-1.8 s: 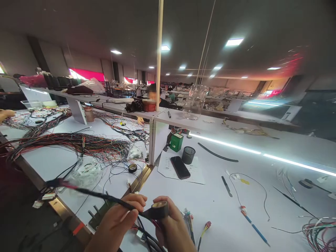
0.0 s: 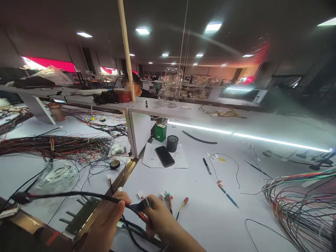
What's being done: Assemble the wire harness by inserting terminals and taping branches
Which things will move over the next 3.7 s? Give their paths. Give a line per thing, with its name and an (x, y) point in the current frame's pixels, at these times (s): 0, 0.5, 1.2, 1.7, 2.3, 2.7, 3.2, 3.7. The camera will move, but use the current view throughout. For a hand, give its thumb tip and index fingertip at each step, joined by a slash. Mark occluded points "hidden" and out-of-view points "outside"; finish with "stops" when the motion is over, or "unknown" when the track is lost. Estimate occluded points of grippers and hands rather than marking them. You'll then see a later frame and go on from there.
black tape roll: (144, 205) (132, 234) (138, 229) (150, 218) (139, 234) (157, 218) (145, 221) (143, 223)
wire harness with black taped branch: (128, 206) (131, 206) (138, 214) (137, 213) (142, 210) (146, 216) stops
right hand: (140, 204)/(140, 205) (142, 226)/(133, 220) (142, 219)/(142, 214) (152, 219)/(145, 210) (151, 233)/(142, 223) (154, 226)/(154, 216) (155, 227)/(151, 213) (162, 232)/(164, 239)

